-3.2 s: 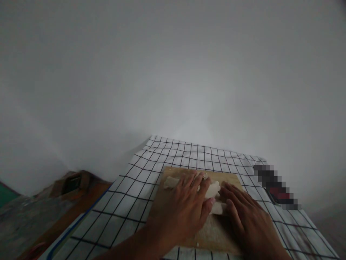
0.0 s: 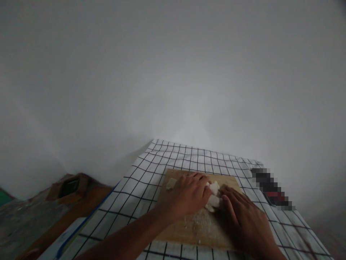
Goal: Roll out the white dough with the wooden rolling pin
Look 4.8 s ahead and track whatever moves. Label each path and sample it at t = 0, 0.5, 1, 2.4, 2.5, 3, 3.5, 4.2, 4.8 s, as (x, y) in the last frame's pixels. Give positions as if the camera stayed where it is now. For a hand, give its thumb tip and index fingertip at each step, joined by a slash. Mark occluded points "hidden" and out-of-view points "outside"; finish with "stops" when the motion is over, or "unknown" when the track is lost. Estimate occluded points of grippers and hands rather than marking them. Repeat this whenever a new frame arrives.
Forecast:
wooden rolling pin: (209, 199) (207, 208) (209, 188) (207, 190) (208, 191) (208, 190) (210, 186) stops
left hand: (209, 187)/(211, 180) (206, 198)/(210, 182) (215, 171)/(205, 177) (208, 177)/(205, 180) (207, 179)/(205, 180) (208, 176)/(204, 179) (209, 171)/(203, 176) (209, 175)/(204, 179) (209, 176)/(204, 179)
right hand: (226, 201)/(220, 192) (221, 218)/(220, 199) (222, 178)/(219, 180) (223, 192)/(219, 191) (222, 195)/(218, 192) (221, 188)/(217, 187) (221, 179)/(219, 181) (221, 182)/(218, 184) (221, 182)/(218, 185)

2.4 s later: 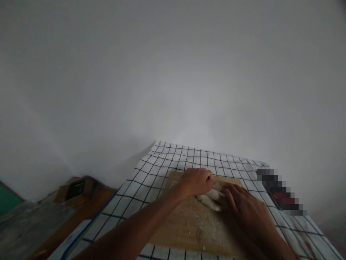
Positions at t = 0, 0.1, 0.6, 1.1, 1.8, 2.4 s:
right hand: (228, 196)/(224, 195) (227, 198)/(223, 195) (225, 191)/(222, 190) (226, 182)/(223, 183) (225, 185)/(222, 187) (226, 185)/(222, 187)

